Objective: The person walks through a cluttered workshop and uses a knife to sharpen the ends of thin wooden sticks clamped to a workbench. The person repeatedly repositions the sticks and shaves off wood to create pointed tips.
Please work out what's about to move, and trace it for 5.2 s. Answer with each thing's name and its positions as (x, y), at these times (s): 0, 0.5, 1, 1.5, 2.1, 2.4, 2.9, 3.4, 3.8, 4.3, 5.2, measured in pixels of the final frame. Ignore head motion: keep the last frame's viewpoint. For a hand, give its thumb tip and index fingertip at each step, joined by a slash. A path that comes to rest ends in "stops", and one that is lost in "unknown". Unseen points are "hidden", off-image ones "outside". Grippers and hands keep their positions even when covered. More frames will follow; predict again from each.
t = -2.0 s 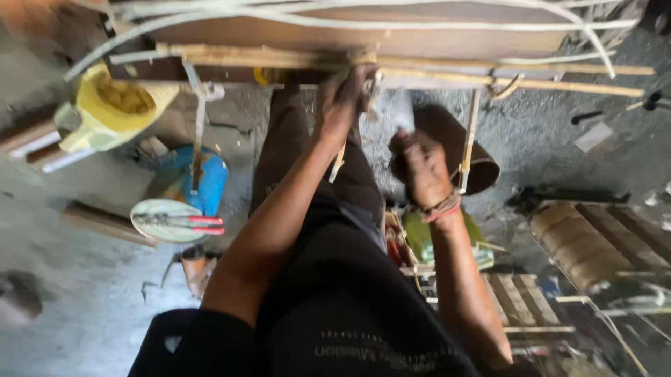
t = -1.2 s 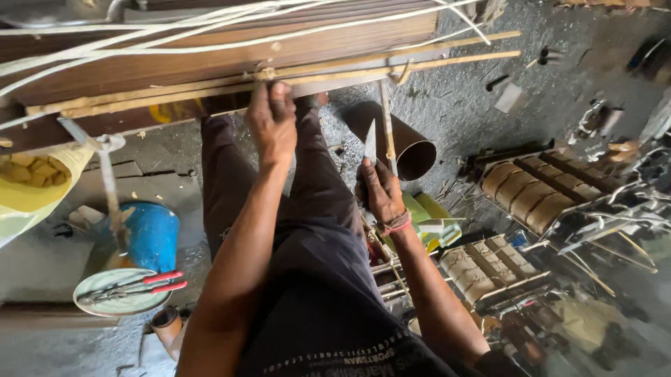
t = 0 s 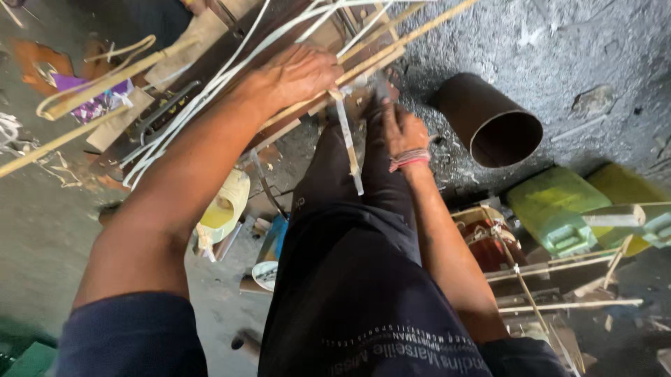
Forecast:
steel knife with dark handle: (383, 96) (416, 131) (355, 104) (356, 108) (330, 141) (342, 118) (358, 112) (360, 103) (358, 91) (354, 96) (360, 118)
long thin tan stick: (341, 78) (319, 86) (331, 86) (324, 88) (312, 96) (317, 86) (341, 77) (330, 89) (311, 99) (317, 95) (352, 68)
left hand: (335, 73)/(341, 65) (347, 99)/(341, 103) (339, 87)/(347, 93) (336, 96)/(336, 98) (314, 125)/(312, 121) (324, 109)/(318, 105) (347, 92)/(340, 88) (330, 88)/(323, 82) (336, 104)/(332, 109) (336, 98)/(332, 105) (355, 85)/(348, 83)
right hand: (386, 102)/(386, 112) (418, 139)/(411, 155) (356, 113)/(362, 118) (351, 113)/(356, 122) (333, 130)/(336, 149) (345, 124)/(353, 135) (363, 115)/(363, 126) (357, 118)/(372, 93) (363, 89)/(389, 81) (349, 99)/(395, 88) (360, 127)/(366, 130)

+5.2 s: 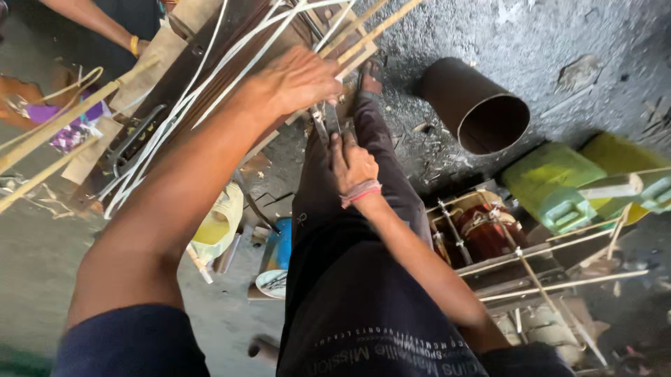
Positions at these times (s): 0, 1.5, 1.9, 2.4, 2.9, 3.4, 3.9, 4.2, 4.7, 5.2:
steel knife with dark handle: (335, 126) (331, 101) (324, 114) (293, 156) (413, 162) (358, 97) (327, 91) (341, 97) (357, 90) (403, 89)
long thin tan stick: (320, 75) (304, 93) (310, 110) (299, 114) (306, 113) (312, 112) stops
left hand: (325, 93)/(318, 92) (310, 83)/(300, 87) (310, 86)/(307, 87) (283, 118)/(271, 121) (319, 120)/(322, 123) (319, 122)/(318, 129) (318, 123)/(316, 119) (326, 134)/(323, 132) (327, 123)/(331, 129) (337, 125)/(337, 127)
right hand: (336, 135)/(344, 136) (333, 98)/(356, 104) (333, 120)/(338, 131) (315, 150)/(315, 157) (420, 166)/(412, 188) (335, 126)/(350, 123) (328, 119)/(343, 113) (342, 126)/(350, 111) (333, 121)/(348, 111) (372, 115)/(386, 115)

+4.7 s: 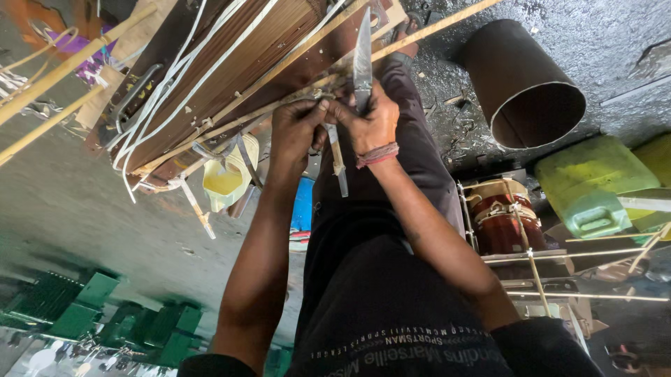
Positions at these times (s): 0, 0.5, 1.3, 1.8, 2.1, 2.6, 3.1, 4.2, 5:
steel knife with dark handle: (363, 69) (417, 74) (325, 69) (319, 73) (347, 55) (393, 55) (436, 118) (470, 60) (423, 87)
long thin tan stick: (320, 86) (317, 86) (316, 85) (281, 103) (270, 110) (258, 113) (239, 124) (262, 100) (271, 96)
left hand: (327, 103)/(331, 109) (340, 103)/(341, 105) (319, 103)/(318, 95) (312, 101)/(312, 91) (323, 96)/(320, 89) (337, 84)/(338, 89) (319, 134)/(315, 132) (286, 71)/(292, 69) (318, 64)/(308, 56)
right hand: (331, 104)/(349, 93) (377, 100)/(394, 102) (332, 97)/(338, 86) (333, 104)/(334, 89) (336, 99)/(339, 85) (366, 98)/(378, 93) (406, 144)/(425, 144) (446, 110)/(476, 99) (410, 112)/(435, 94)

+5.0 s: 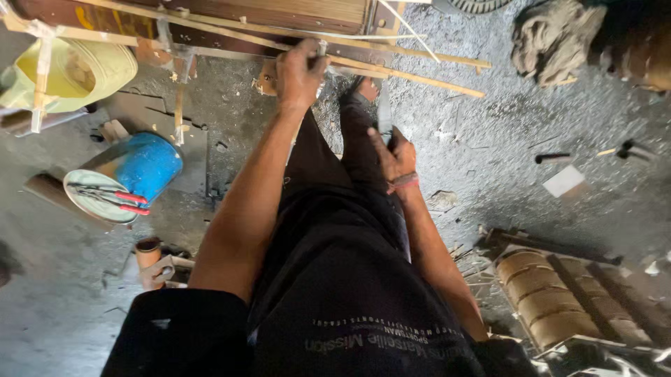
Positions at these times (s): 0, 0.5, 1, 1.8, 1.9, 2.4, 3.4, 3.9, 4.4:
steel knife with dark handle: (384, 124) (347, 83) (342, 77) (344, 77) (342, 75) (343, 66) (352, 77) (377, 84) (364, 45)
long thin tan stick: (273, 44) (291, 45) (278, 45) (285, 46) (284, 44) (277, 45) (282, 45) stops
left hand: (326, 55)/(323, 43) (314, 49)/(314, 42) (325, 56)/(314, 46) (331, 58)/(317, 47) (331, 58)/(317, 46) (323, 61)/(318, 38) (327, 41)/(319, 44) (318, 47)/(321, 49) (291, 104)/(289, 102)
right hand: (371, 132)/(384, 133) (354, 93)/(347, 109) (354, 78)/(345, 106) (354, 77)/(347, 107) (352, 76)/(346, 104) (350, 60)/(356, 95) (352, 94)/(371, 91) (350, 91)/(368, 102) (328, 53)/(348, 72)

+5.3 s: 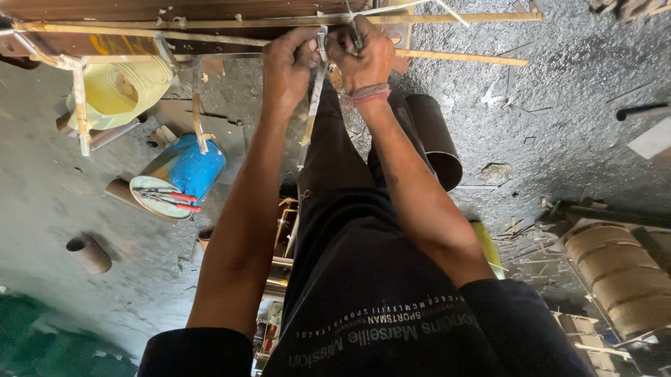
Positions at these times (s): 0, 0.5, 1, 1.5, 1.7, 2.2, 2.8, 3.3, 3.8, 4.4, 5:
steel knife with dark handle: (354, 29) (367, 71) (339, 32) (422, 114) (435, 99) (437, 43) (446, 7) outside (449, 95) (378, 135) (322, 168)
long thin tan stick: (283, 44) (279, 45) (277, 45) (252, 48) (252, 48) (277, 35) (285, 17) (303, 8) (174, 18) stops
left hand: (312, 42)/(320, 33) (315, 40)/(321, 33) (322, 38)/(327, 31) (281, 102)/(290, 115) (279, 74)/(293, 81) (285, 29)/(290, 33) (272, 12)/(274, 3) (283, 18)/(283, 13) (347, 17)/(349, 17) (320, 129)/(331, 138) (285, 167)/(288, 169)
right hand: (330, 42)/(344, 43) (347, 98)/(365, 100) (338, 51)/(344, 47) (428, 112)/(423, 139) (432, 99)/(429, 112) (428, 43)/(442, 43) outside outside (436, 87)/(452, 75) (466, 137)/(490, 152) (353, 150)/(352, 120)

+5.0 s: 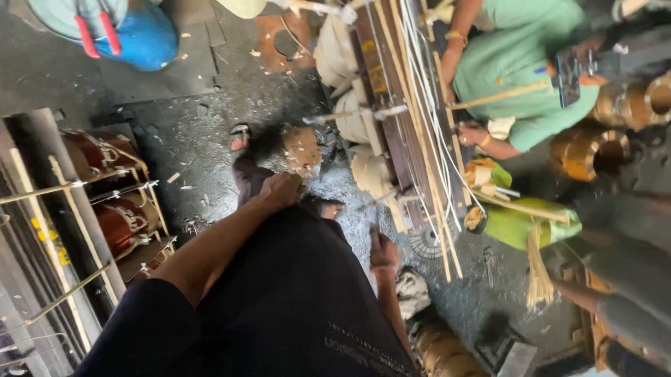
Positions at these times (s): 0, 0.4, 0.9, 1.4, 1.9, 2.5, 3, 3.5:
steel knife with dark handle: (376, 228) (299, 159) (161, 34) (2, 5) outside outside outside outside
blue drum with pale round lid: (115, 26) (115, 26) (115, 26) (115, 26) (110, 3) outside outside outside
red-handled bolt cutters: (92, 21) (92, 21) (92, 21) (92, 21) (108, 0) outside outside outside
left hand: (306, 186)/(297, 186) (220, 131)/(212, 131) (188, 88)/(204, 86) (60, 35)/(56, 39) (60, 21)/(60, 18) outside outside unknown
right hand: (386, 239)/(383, 226) (365, 181)/(357, 196) (191, 64)/(194, 63) (127, 2)/(145, 9) outside outside outside outside

